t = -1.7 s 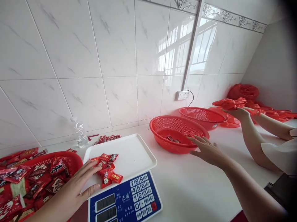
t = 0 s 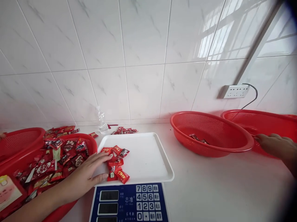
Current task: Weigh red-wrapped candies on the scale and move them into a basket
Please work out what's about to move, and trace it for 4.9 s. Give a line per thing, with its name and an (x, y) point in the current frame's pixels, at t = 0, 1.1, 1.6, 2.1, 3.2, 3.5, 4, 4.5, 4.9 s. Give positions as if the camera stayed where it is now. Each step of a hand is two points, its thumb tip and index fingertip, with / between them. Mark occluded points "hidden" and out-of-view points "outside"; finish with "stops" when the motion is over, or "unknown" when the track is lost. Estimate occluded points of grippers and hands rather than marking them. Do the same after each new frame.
red plastic basket: hidden hidden hidden outside (213, 130) hidden hidden hidden hidden

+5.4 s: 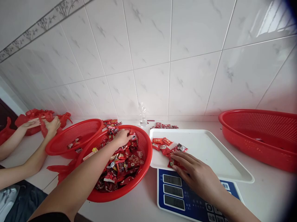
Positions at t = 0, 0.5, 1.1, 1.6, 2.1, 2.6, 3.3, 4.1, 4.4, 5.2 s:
bunch of small red candies: (168, 150) (168, 150) (168, 150) (168, 150) (168, 150) (168, 150) (168, 150) (168, 150) (168, 150) (178, 149)
dark red wrapped candy: hidden hidden hidden (134, 144) (169, 150) (170, 144) (182, 152) hidden hidden hidden
left hand: (132, 136)/(129, 137) (136, 142)/(132, 144) (125, 166)/(127, 164) (130, 143)/(132, 140) (165, 151)/(169, 142) (174, 150)/(177, 147) (143, 142)/(143, 141) (157, 140)/(156, 146) (147, 140)/(147, 132) (173, 151)/(172, 143)
right hand: (176, 165)/(170, 156) (176, 165)/(170, 156) (176, 165)/(171, 156) (176, 165)/(171, 155) (170, 152)/(168, 157) (173, 147)/(178, 157) (187, 154)/(179, 154) (175, 152)/(167, 146) (178, 157)/(169, 143) (188, 148)/(181, 146)

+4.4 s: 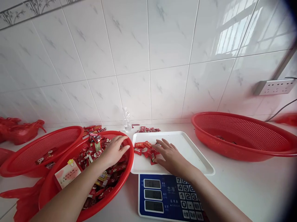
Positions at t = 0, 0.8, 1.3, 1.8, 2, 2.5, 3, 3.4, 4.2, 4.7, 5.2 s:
bunch of small red candies: (147, 151) (160, 151) (157, 151) (162, 148) (161, 148) (160, 151) (151, 150) (147, 147) (236, 137) hidden hidden
left hand: (129, 146)/(129, 138) (153, 154)/(152, 146) (157, 151)/(154, 139) (169, 169)/(158, 140) (168, 167)/(162, 145) (160, 143)/(155, 134) (145, 131)/(148, 129) (145, 130)/(148, 129) (145, 130)/(147, 129) (134, 126)/(138, 127) (122, 170)/(124, 156)
right hand: (157, 159)/(150, 146) (166, 150)/(160, 149) (161, 160)/(155, 150) (161, 158)/(154, 140) (164, 155)/(155, 144) (167, 152)/(159, 145) (148, 160)/(146, 143) (145, 155)/(145, 151) (226, 134)/(230, 135) (162, 139)/(161, 132) (149, 144)/(151, 146)

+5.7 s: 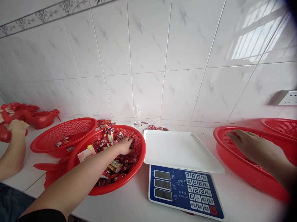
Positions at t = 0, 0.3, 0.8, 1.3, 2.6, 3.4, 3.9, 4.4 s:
square red candy packet: hidden hidden (133, 139) (173, 141) stops
left hand: (135, 152)/(134, 139) (132, 153)/(134, 147) (139, 131)/(137, 137) (139, 141)/(140, 138) (139, 161)/(142, 155) (153, 147)/(157, 139) (137, 149)/(138, 147) (132, 156)/(136, 154)
right hand: (229, 133)/(230, 136) (202, 142)/(201, 137) (171, 157)/(166, 150) (172, 157)/(166, 152) (172, 157)/(166, 152) (172, 157)/(167, 154) (169, 164)/(163, 152) (169, 160)/(165, 155)

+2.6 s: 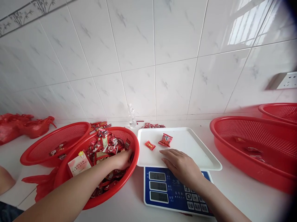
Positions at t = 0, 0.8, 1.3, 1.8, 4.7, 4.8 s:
red packet with floral pattern: hidden hidden (123, 162) (126, 157) (171, 157) (171, 157)
left hand: (134, 164)/(137, 157) (144, 149)/(149, 140) (130, 151)/(132, 148) (125, 159)/(129, 157) unknown
right hand: (165, 158)/(159, 153) (165, 158)/(160, 154) (161, 166)/(156, 153) (162, 161)/(158, 156) (170, 150)/(163, 146) (171, 149)/(165, 148)

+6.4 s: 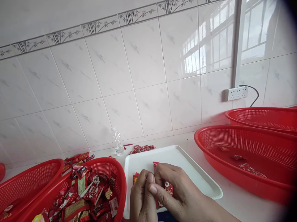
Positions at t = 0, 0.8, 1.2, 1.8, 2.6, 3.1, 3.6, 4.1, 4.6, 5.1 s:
red packet with floral pattern: (167, 190) (167, 190) (167, 190) (167, 190) (167, 190) (167, 190) (167, 190) (167, 190) (162, 180) (161, 183)
white and red candy: hidden hidden hidden hidden hidden hidden hidden (141, 176) (140, 182) (140, 189)
left hand: (152, 175)/(154, 194) (156, 179)/(163, 184) (116, 195)/(123, 197) unknown
right hand: (150, 187)/(160, 194) (152, 177)/(162, 186) (161, 188)/(153, 174) (168, 180)/(158, 166) (172, 196)/(156, 177) (169, 181)/(158, 165) (169, 180)/(158, 164) (172, 188)/(159, 168) (173, 188)/(153, 171) (167, 188)/(154, 170)

